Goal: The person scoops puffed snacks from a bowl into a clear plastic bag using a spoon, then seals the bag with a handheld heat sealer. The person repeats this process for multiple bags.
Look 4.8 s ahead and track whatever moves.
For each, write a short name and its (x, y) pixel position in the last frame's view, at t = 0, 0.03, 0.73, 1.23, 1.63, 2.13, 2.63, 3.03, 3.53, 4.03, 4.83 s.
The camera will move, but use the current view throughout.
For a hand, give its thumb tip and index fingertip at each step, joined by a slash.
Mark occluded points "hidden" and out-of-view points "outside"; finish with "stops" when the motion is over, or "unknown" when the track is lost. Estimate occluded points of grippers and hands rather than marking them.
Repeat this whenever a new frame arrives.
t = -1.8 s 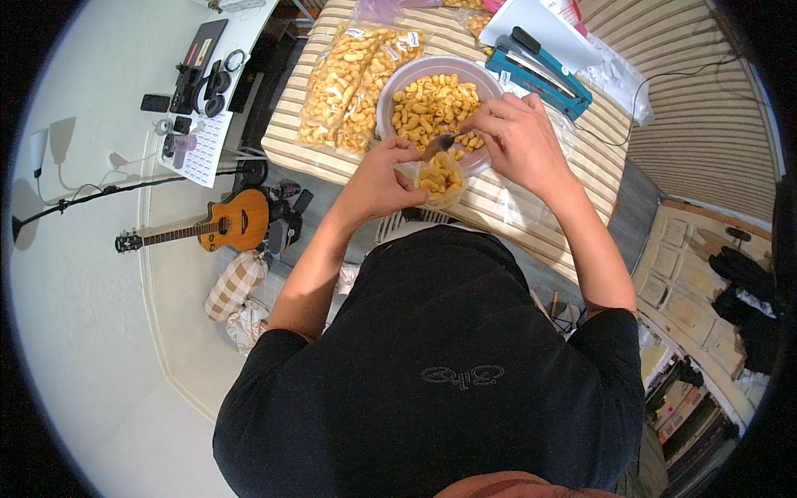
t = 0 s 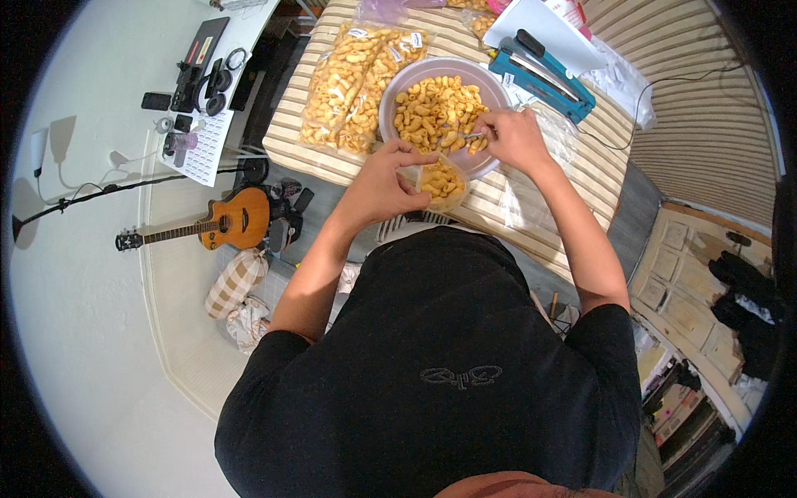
metal spoon: (468, 136) (471, 133) (450, 141) (469, 139) (464, 148) (477, 136) (455, 122) (446, 122) (451, 126) (479, 135) (473, 143)
open clear plastic bag of puffed snacks: (440, 182) (440, 182) (442, 179) (444, 195) (454, 193) (454, 194) (454, 192) (451, 191) stops
left hand: (426, 198)/(437, 160) (427, 198)/(437, 160) (428, 189)/(430, 157) (424, 190)/(433, 184) (426, 190)/(441, 184) (435, 193)/(448, 179) (436, 197)/(449, 178) (436, 194)/(447, 173) (436, 190)/(447, 171) (437, 183)/(447, 162) (432, 182)/(445, 162)
right hand: (489, 135)/(481, 133) (490, 133)/(483, 131) (462, 154)/(474, 146) (466, 182)/(457, 163) (482, 188)/(487, 176) (489, 142)/(499, 146) (465, 131)/(464, 124) (458, 129)/(454, 124) (459, 129)/(454, 123) (497, 135)/(488, 127) (478, 147)/(486, 141)

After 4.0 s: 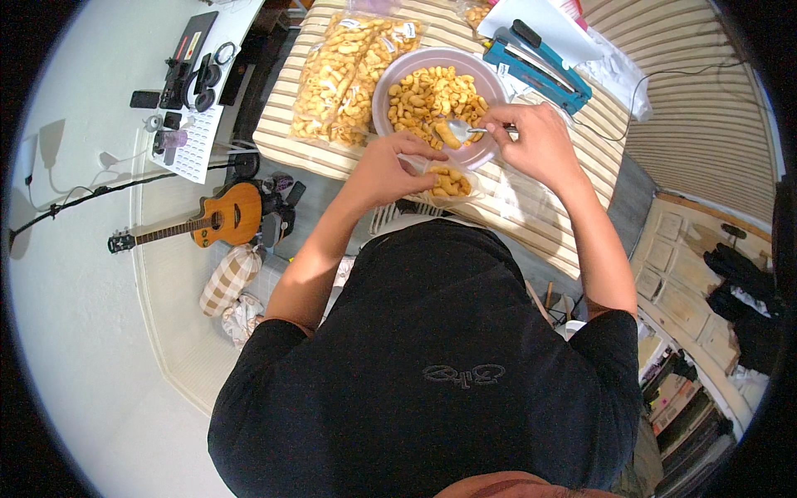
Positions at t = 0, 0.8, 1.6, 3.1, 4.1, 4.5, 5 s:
metal spoon: (476, 131) (468, 138) (458, 137) (458, 138) (468, 127) (467, 144) (475, 128)
right hand: (495, 131)/(485, 123) (473, 142)/(480, 136) (474, 136)/(468, 132) (467, 139)/(469, 137) (489, 124)/(481, 120) (504, 144)/(491, 131) (486, 126)/(488, 124)

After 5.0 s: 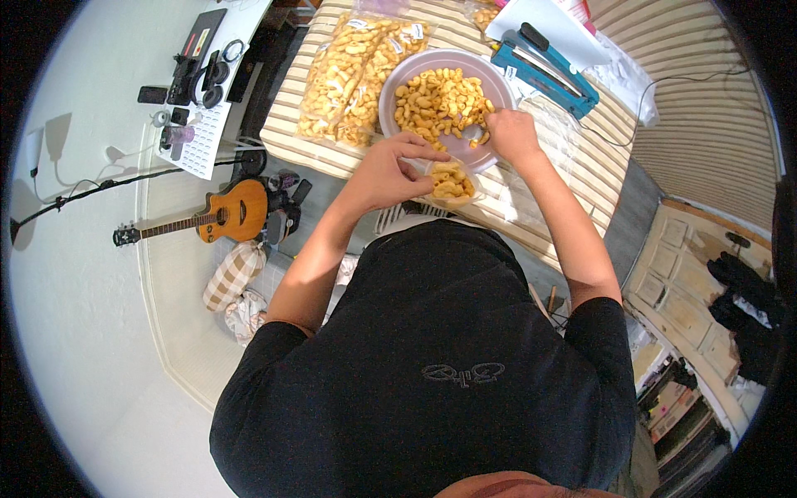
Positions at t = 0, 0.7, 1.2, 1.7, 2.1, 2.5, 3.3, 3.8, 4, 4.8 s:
metal spoon: (481, 131) (451, 139) (474, 126) (480, 157) (472, 154) (485, 124) (452, 134) (467, 130) (480, 125) (452, 153)
right hand: (492, 129)/(494, 127) (456, 141)/(452, 138) (490, 125)/(484, 120) (501, 159)/(495, 151) (507, 154)/(491, 142) (501, 127)/(501, 121) (458, 140)/(455, 137) (487, 129)/(479, 124) (500, 124)/(490, 117) (471, 168)/(482, 158)

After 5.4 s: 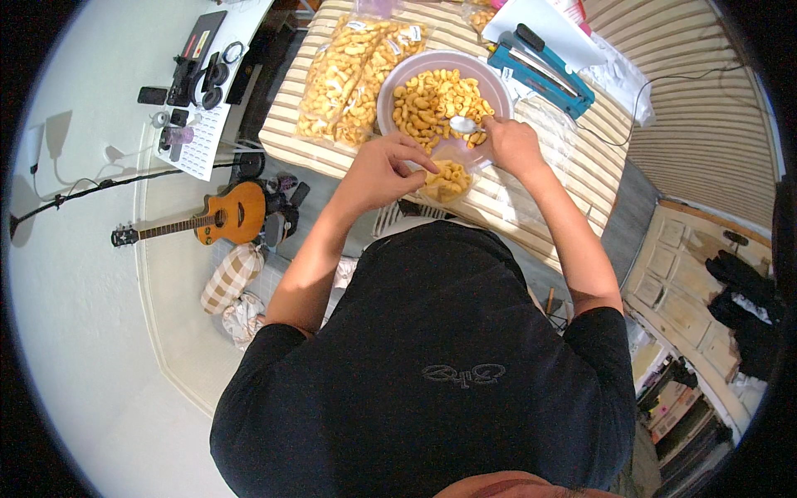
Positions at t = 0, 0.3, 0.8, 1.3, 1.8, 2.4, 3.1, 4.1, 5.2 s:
metal spoon: (476, 128) (466, 138) (456, 135) (460, 131) (476, 139) (476, 131) (446, 140) (470, 130) (445, 139)
right hand: (483, 133)/(489, 132) (476, 141)/(477, 140) (465, 141)/(463, 135) (478, 135)/(474, 131) (508, 143)/(496, 137) (486, 136)/(489, 133) (451, 150)/(450, 144) (502, 132)/(490, 125) (448, 146)/(448, 142)

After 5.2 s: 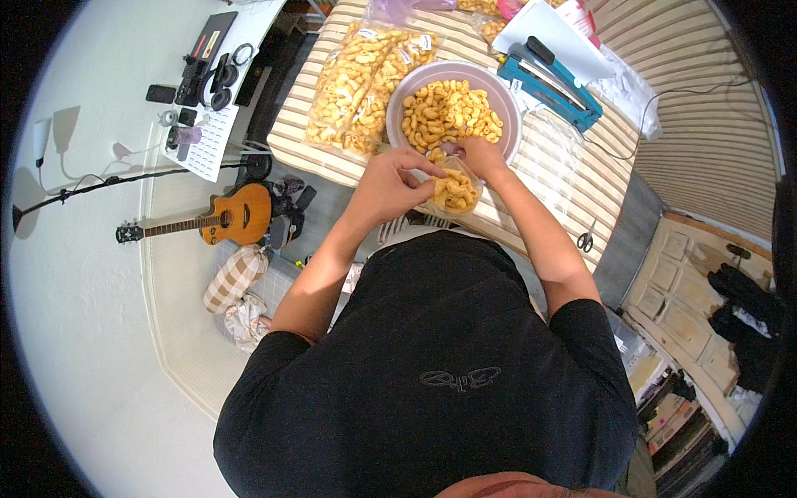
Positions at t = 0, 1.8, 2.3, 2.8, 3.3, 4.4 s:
metal spoon: (453, 149) (479, 153) (458, 145) (464, 146) (486, 149) (495, 131)
right hand: (456, 156)/(456, 152) (490, 154)/(492, 152) (470, 152)/(466, 146) (484, 150)/(477, 145) (509, 150)/(499, 144) (501, 143)/(499, 139)

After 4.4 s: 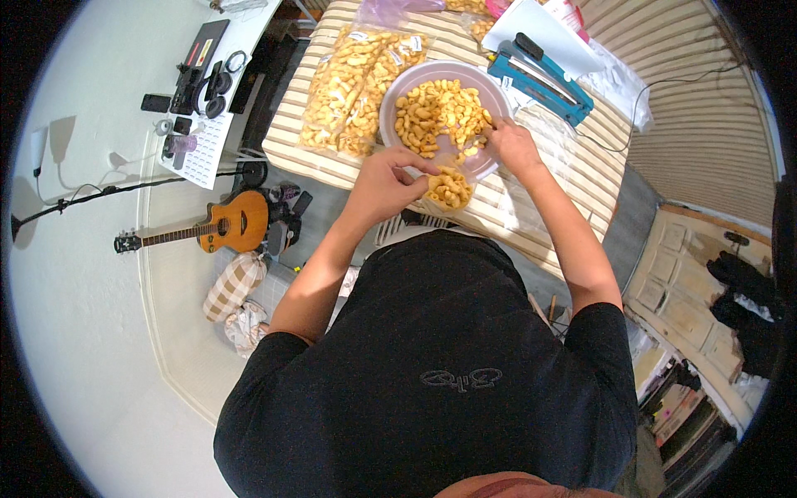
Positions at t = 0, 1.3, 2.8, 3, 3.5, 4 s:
metal spoon: (487, 128) (473, 148) (461, 148) (454, 148) (469, 138) (467, 135)
right hand: (494, 140)/(492, 136) (491, 151)/(480, 148) (474, 151)/(470, 151) (467, 151)/(461, 152) (484, 136)/(477, 136) (504, 135)/(485, 127)

